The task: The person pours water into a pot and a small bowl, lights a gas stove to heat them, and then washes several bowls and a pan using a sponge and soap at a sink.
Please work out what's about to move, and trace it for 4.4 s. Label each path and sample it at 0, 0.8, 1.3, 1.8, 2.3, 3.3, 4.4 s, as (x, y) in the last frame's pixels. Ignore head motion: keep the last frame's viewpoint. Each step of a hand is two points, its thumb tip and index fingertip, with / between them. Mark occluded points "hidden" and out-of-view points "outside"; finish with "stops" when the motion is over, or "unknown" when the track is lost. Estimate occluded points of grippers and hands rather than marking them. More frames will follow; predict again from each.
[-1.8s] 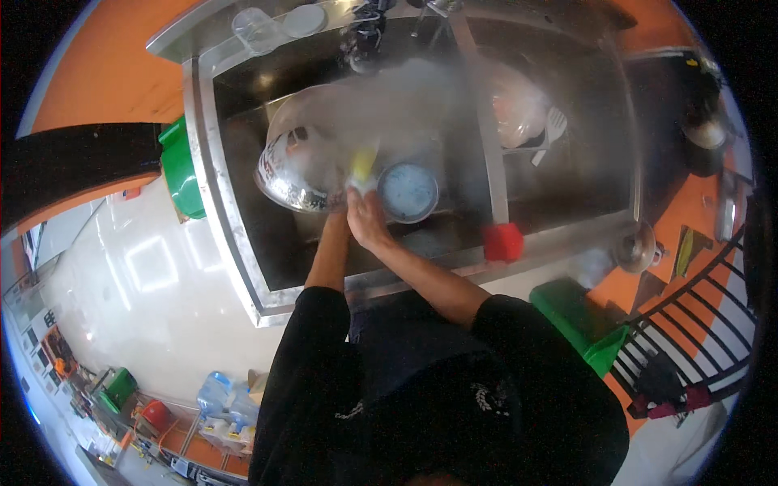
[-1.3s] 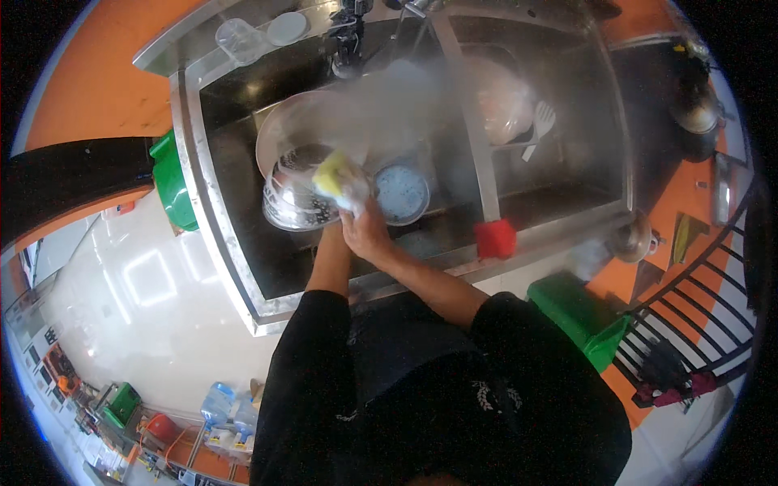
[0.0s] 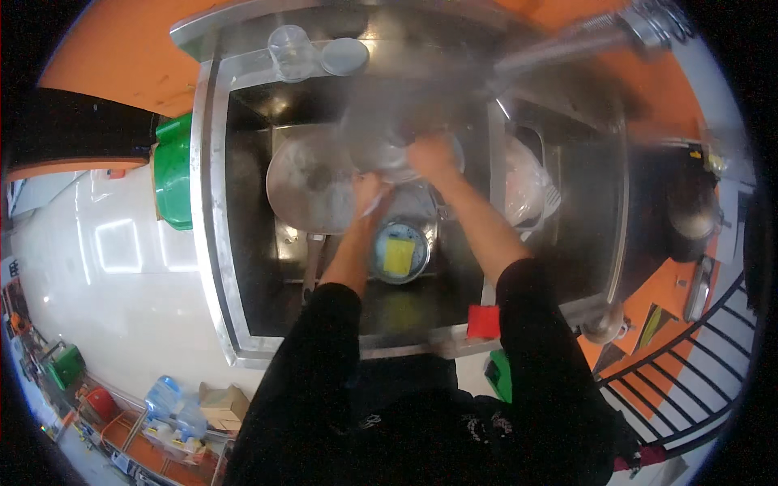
stainless steel mixing bowl: (395, 129) (418, 122) (414, 119) (410, 125) (394, 128) (400, 142) (395, 145)
left hand: (385, 173)/(380, 157) (393, 148)/(397, 143) (401, 144)/(407, 141) (392, 158)/(394, 155) (378, 171)/(366, 159) (378, 181)/(368, 161) (385, 182)/(380, 164)
right hand: (417, 159)/(416, 151) (399, 159)/(408, 136) (388, 158)/(392, 145) (419, 141)/(424, 133) (412, 171)/(424, 165) (403, 183)/(403, 165) (374, 151)/(378, 147)

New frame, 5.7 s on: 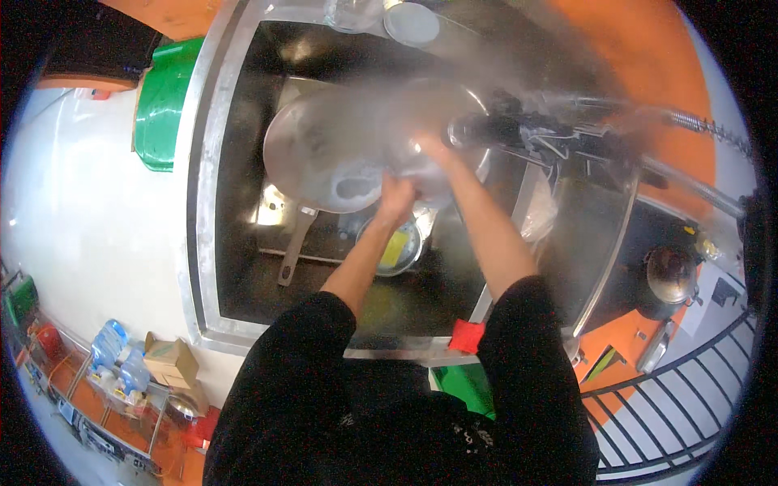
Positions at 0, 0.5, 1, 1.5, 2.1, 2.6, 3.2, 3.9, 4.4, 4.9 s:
stainless steel mixing bowl: (438, 137) (418, 137) (400, 132) (428, 133) (447, 153) (429, 129) (421, 116) (427, 132) (435, 128) (435, 136)
left hand: (412, 178)/(411, 167) (407, 179)/(415, 178) (399, 171)/(403, 165) (399, 137)/(387, 124) (468, 125)/(472, 106) (434, 128)/(436, 95) (375, 106)/(388, 104) (377, 122)/(395, 119) (391, 115)/(396, 120) (416, 106)/(419, 112)
right hand: (411, 126)/(413, 117) (406, 130)/(410, 131) (445, 157)/(450, 149) (464, 162)/(469, 152) (472, 175)/(478, 152) (469, 162)/(482, 147) (433, 164)/(448, 127) (443, 147)/(449, 130) (436, 143)/(443, 123) (438, 154)/(443, 131)

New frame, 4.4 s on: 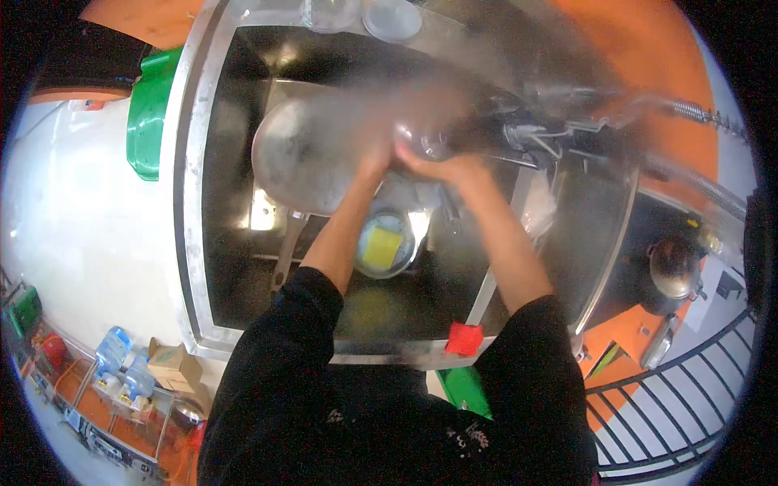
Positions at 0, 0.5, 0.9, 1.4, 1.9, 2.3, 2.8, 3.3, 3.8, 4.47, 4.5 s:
stainless steel mixing bowl: (425, 125) (426, 133) (450, 119) (443, 128) (445, 127) (444, 139) (466, 133) (484, 130) (483, 131) (434, 131) (434, 132)
left hand: (379, 114)/(385, 118) (405, 103)/(409, 108) (396, 96)/(409, 104) (398, 95)/(398, 98) (398, 104)/(402, 109) (384, 106)/(384, 109) (430, 97)/(443, 97) (438, 81)/(451, 85) (456, 92)/(460, 91) (397, 102)/(409, 106) (397, 101)/(411, 106)
right hand: (427, 141)/(434, 119) (430, 152)/(435, 128) (495, 116)/(484, 106) (468, 128)/(468, 110) (496, 121)/(489, 110) (473, 142)/(474, 135) (466, 147)/(465, 109) (477, 142)/(484, 102) (491, 144)/(500, 119) (412, 147)/(421, 105) (413, 144)/(423, 101)

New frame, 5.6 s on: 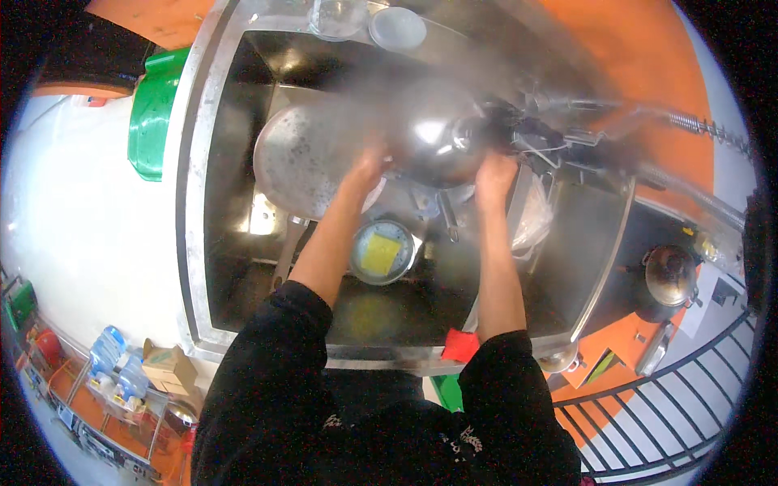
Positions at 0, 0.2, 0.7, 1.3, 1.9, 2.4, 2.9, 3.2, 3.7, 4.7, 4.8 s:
stainless steel mixing bowl: (438, 134) (423, 143) (437, 147) (446, 136) (451, 123) (415, 134) (421, 136) (423, 146) (428, 125) (415, 127) (405, 118)
left hand: (379, 120)/(388, 125) (371, 108)/(377, 110) (396, 162)/(394, 138) (419, 159)/(406, 131) (406, 163)/(381, 121) (372, 164)/(357, 128) (390, 166)/(375, 138) (381, 163)/(377, 131) (395, 160)/(387, 125) (377, 169)/(375, 140) (383, 172)/(374, 147)
right hand: (484, 155)/(483, 150) (453, 178)/(452, 169) (432, 144)/(437, 130) (446, 133)/(443, 129) (425, 143)/(424, 130) (420, 207)/(431, 183) (426, 195)/(417, 173) (444, 201)/(443, 181) (433, 180)/(425, 164) (423, 178)/(416, 160) (413, 177)/(405, 157)

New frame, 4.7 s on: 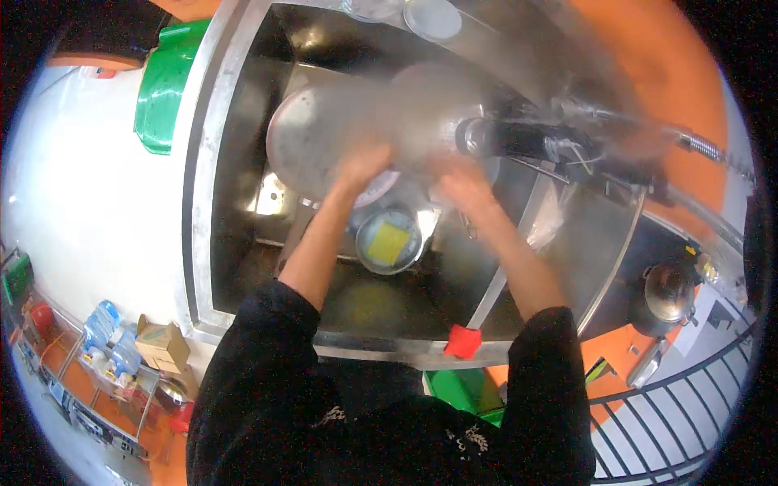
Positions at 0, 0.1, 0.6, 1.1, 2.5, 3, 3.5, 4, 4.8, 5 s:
stainless steel mixing bowl: (440, 119) (432, 109) (432, 128) (444, 129) (441, 146) (434, 146) (428, 152) (401, 152) (401, 157) (409, 149)
left hand: (398, 156)/(398, 127) (403, 161)/(396, 134) (393, 164)/(392, 138) (409, 163)/(406, 138) (420, 179)/(421, 161) (415, 179)/(417, 167) (397, 192)/(398, 171) (381, 192)/(382, 172) (388, 205)/(351, 158) (403, 213)/(385, 161)
right hand: (443, 171)/(438, 152) (434, 168)/(428, 147) (453, 174)/(445, 157) (436, 185)/(429, 165) (428, 147)/(426, 149) (418, 128)/(411, 129) (411, 141)/(417, 140) (385, 142)/(384, 144) (422, 178)/(411, 158) (454, 175)/(444, 163)

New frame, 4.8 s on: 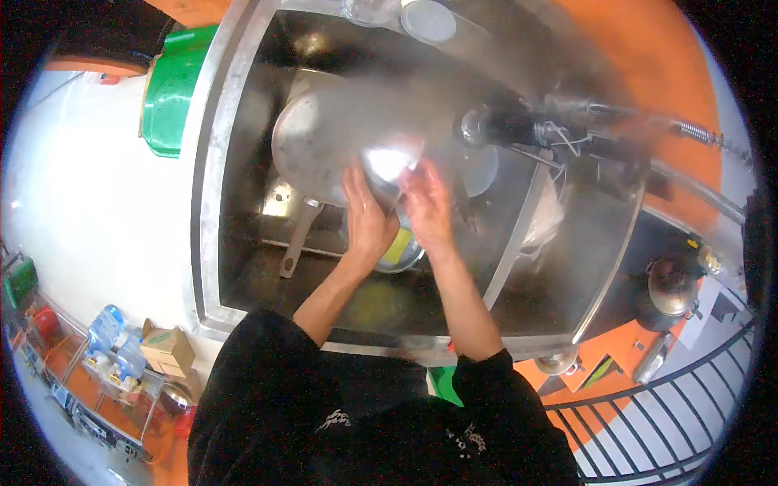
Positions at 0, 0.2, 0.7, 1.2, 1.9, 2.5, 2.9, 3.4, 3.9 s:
stainless steel mixing bowl: (399, 156) (406, 147) (440, 127) (442, 120) (451, 125) (455, 130) (446, 138) (426, 135) (436, 164)
left hand: (388, 202)/(351, 158) (402, 209)/(383, 159) (485, 156)/(486, 132) (422, 125)/(420, 119) (401, 105)/(413, 117) (413, 102)/(421, 113) (393, 112)/(409, 118) (381, 136)/(393, 134) (398, 176)/(386, 133)
right hand: (419, 173)/(408, 156) (450, 170)/(440, 160) (499, 132)/(493, 124) (517, 136)/(508, 131) (467, 132)/(486, 108) (446, 139)/(454, 119) (477, 141)/(481, 128) (484, 109)/(479, 114) (464, 135)/(464, 131)

